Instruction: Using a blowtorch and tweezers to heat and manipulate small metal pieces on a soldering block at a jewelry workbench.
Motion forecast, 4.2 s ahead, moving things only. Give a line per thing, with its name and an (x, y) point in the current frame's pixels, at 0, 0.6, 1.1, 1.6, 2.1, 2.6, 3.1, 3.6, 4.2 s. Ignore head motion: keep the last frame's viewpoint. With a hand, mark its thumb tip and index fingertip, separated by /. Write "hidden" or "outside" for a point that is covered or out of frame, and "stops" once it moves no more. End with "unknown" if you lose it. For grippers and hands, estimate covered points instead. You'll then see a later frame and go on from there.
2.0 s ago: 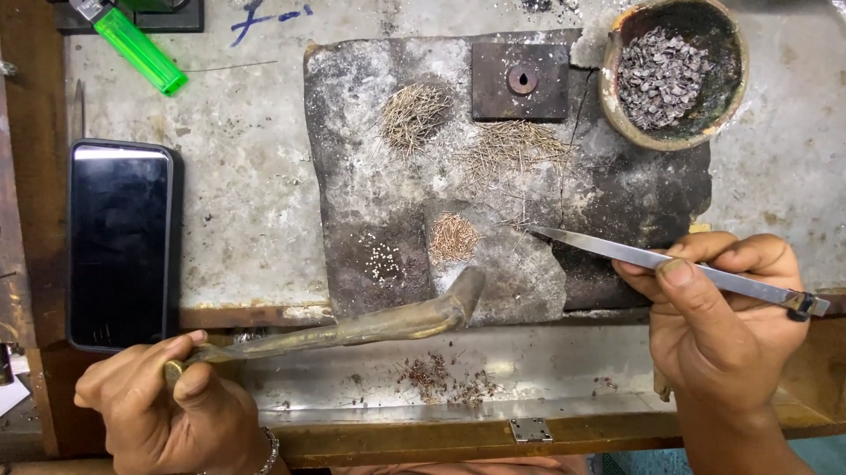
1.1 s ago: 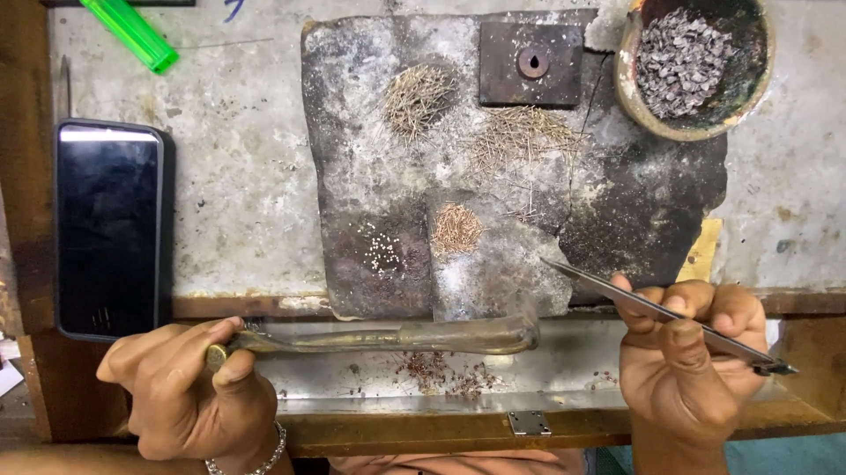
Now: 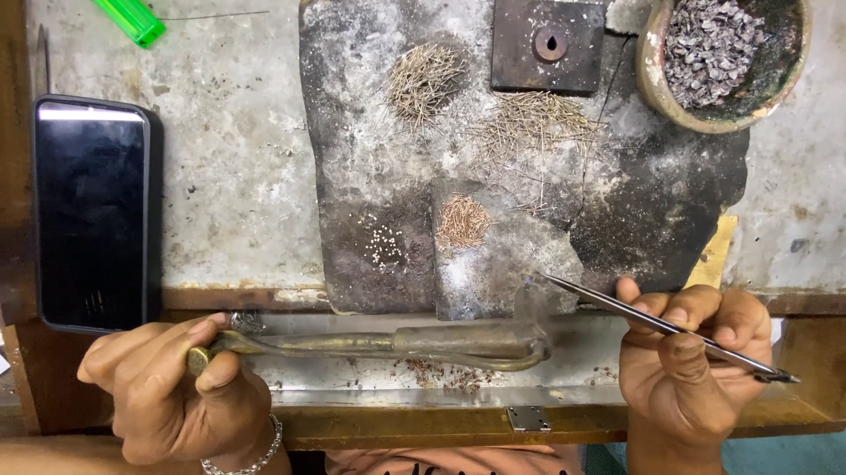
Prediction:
brass blowtorch: (377, 346) (381, 351) (380, 355) (379, 354) (380, 351) (381, 350) (376, 350) (375, 350) (355, 342)
left hand: (220, 367)/(214, 331) (222, 368)/(216, 330) (217, 372)/(211, 333) (218, 373)/(212, 334) (226, 369)/(215, 332) (228, 368)/(217, 332) (219, 368)/(211, 333) (223, 367)/(213, 331) (196, 370)/(188, 334)

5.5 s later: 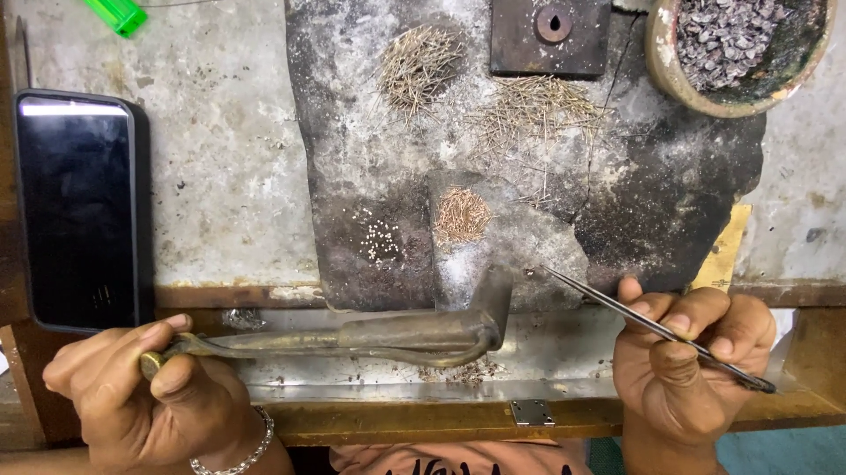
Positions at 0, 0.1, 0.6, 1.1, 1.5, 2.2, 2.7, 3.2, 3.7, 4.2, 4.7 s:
brass blowtorch: (330, 342) (327, 339) (326, 299) (293, 278) (291, 288) (277, 288) (272, 289) (270, 284) (270, 283) (229, 243) (198, 176)
steel tweezers: (658, 329) (669, 329) (548, 399) (679, 369) (656, 363) (757, 316) (738, 215) (795, 206) (778, 226) (838, 303) outside
left hand: (172, 373)/(161, 337) (168, 374)/(156, 338) (159, 366)/(143, 336) (106, 371)/(122, 337) (113, 365)/(114, 338) (101, 360)/(116, 331) (105, 361)/(108, 331) (101, 364)/(112, 332) (98, 362)/(109, 331) (22, 375)/(47, 336) outside/(2, 301)
right hand: (674, 345)/(716, 353) (688, 348)/(726, 353) (529, 409)/(564, 404) (649, 371)/(719, 385) (622, 365)/(691, 384) (709, 338)/(789, 338) (700, 245)/(784, 220) (718, 231)/(804, 206) (732, 252)/(821, 235) (809, 292)/outside outside

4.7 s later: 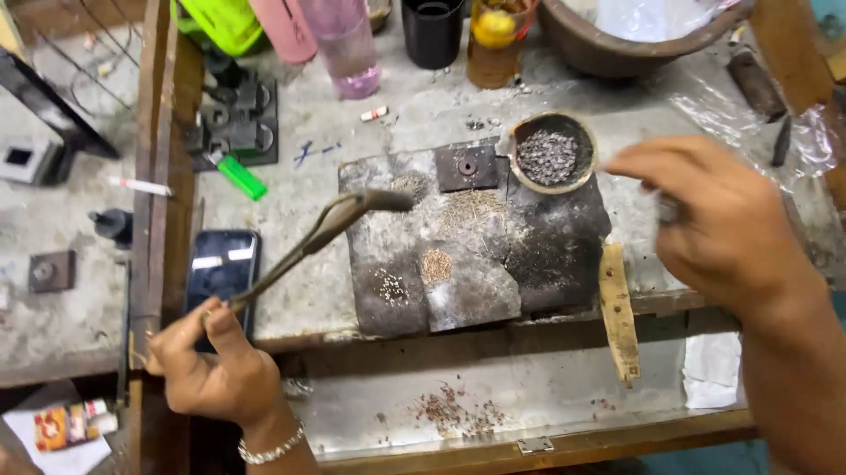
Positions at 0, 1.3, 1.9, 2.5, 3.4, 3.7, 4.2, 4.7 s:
brass blowtorch: (307, 243) (261, 252) (258, 242) (253, 245) (250, 247) (238, 252) stops
steel tweezers: (669, 208) (584, 134) (638, 143) (623, 143) (573, 149) (570, 220) (532, 272) (536, 275)
left hand: (215, 309)/(215, 307) (170, 322)/(177, 317) (167, 315)/(180, 314) (161, 319)/(176, 316) (157, 319)/(177, 319) (147, 326)/(163, 323) (142, 332)/(158, 328) (139, 331)/(157, 327)
right hand: (662, 191)/(614, 164) (569, 157)/(572, 128) (564, 164)/(584, 169) (554, 167)/(568, 171) (582, 152)/(546, 143) (546, 214)/(511, 210) (522, 282)/(473, 270) (523, 281)/(472, 276)

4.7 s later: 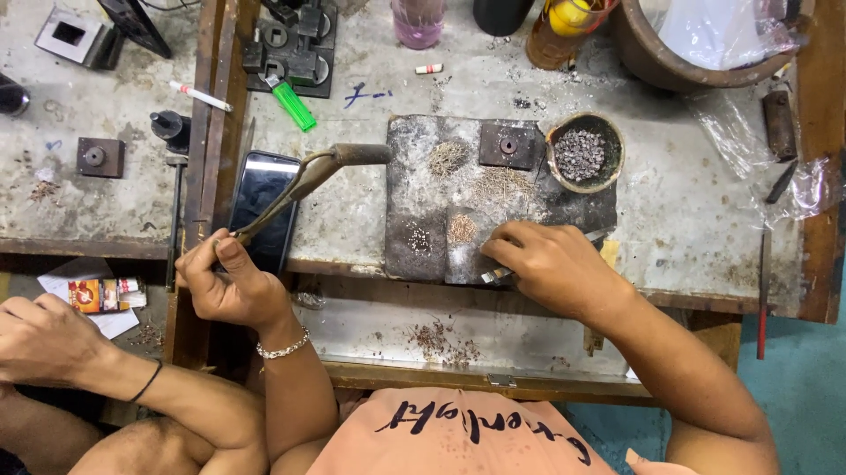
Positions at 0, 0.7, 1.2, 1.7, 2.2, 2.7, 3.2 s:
brass blowtorch: (299, 189) (301, 184) (302, 183) (298, 210) (349, 286) (393, 318) (369, 286)
steel tweezers: (545, 256) (563, 261) (578, 292) (780, 267) (701, 243) (665, 222) (663, 220)
left hand: (220, 240)/(226, 237) (222, 241)/(227, 237) (227, 240)/(230, 234) (224, 271)/(229, 267) (264, 305)/(262, 304) (348, 318)/(332, 323) (361, 298)/(339, 287)
right hand: (532, 258)/(491, 245) (527, 252)/(518, 254) (546, 266)/(545, 264) outside/(795, 258) (712, 260)/(707, 243) (667, 238)/(675, 238) (664, 238)/(671, 238)

